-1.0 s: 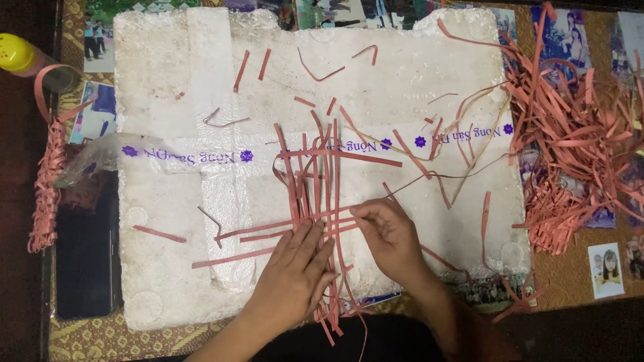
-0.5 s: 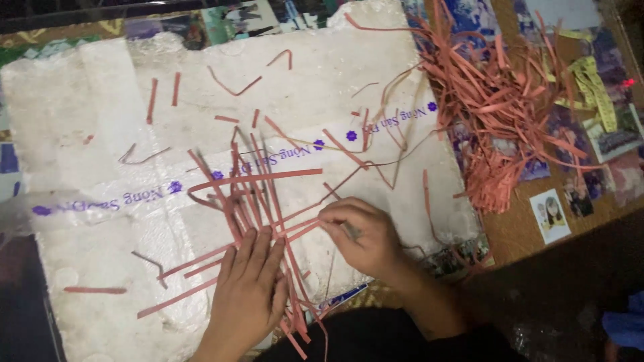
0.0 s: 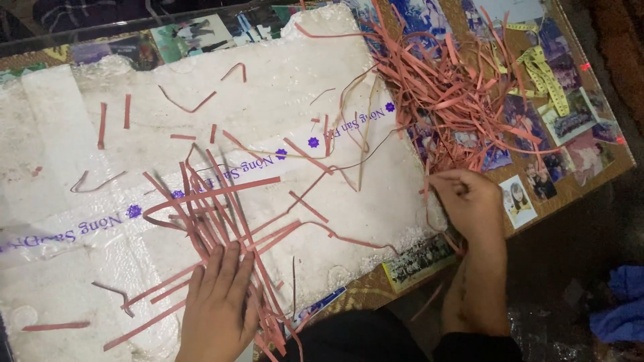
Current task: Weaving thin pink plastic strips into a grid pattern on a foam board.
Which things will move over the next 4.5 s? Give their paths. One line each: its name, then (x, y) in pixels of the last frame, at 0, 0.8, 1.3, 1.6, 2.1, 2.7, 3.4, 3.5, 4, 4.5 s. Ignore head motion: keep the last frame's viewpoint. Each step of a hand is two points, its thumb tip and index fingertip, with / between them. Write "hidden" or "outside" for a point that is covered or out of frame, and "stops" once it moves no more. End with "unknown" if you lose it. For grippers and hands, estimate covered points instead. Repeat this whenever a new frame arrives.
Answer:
long bent pink plastic strip: (430, 223) (428, 223) (393, 244) hidden hidden hidden hidden hidden hidden hidden
pink plastic strip with a hooked end: (339, 36) (339, 36) (339, 36) (339, 36) (339, 36) (335, 37) (340, 37) (339, 46) (342, 104) (350, 236)
right hand: (436, 181)/(437, 178) (419, 203)/(413, 199) (523, 265)/(488, 295) unknown

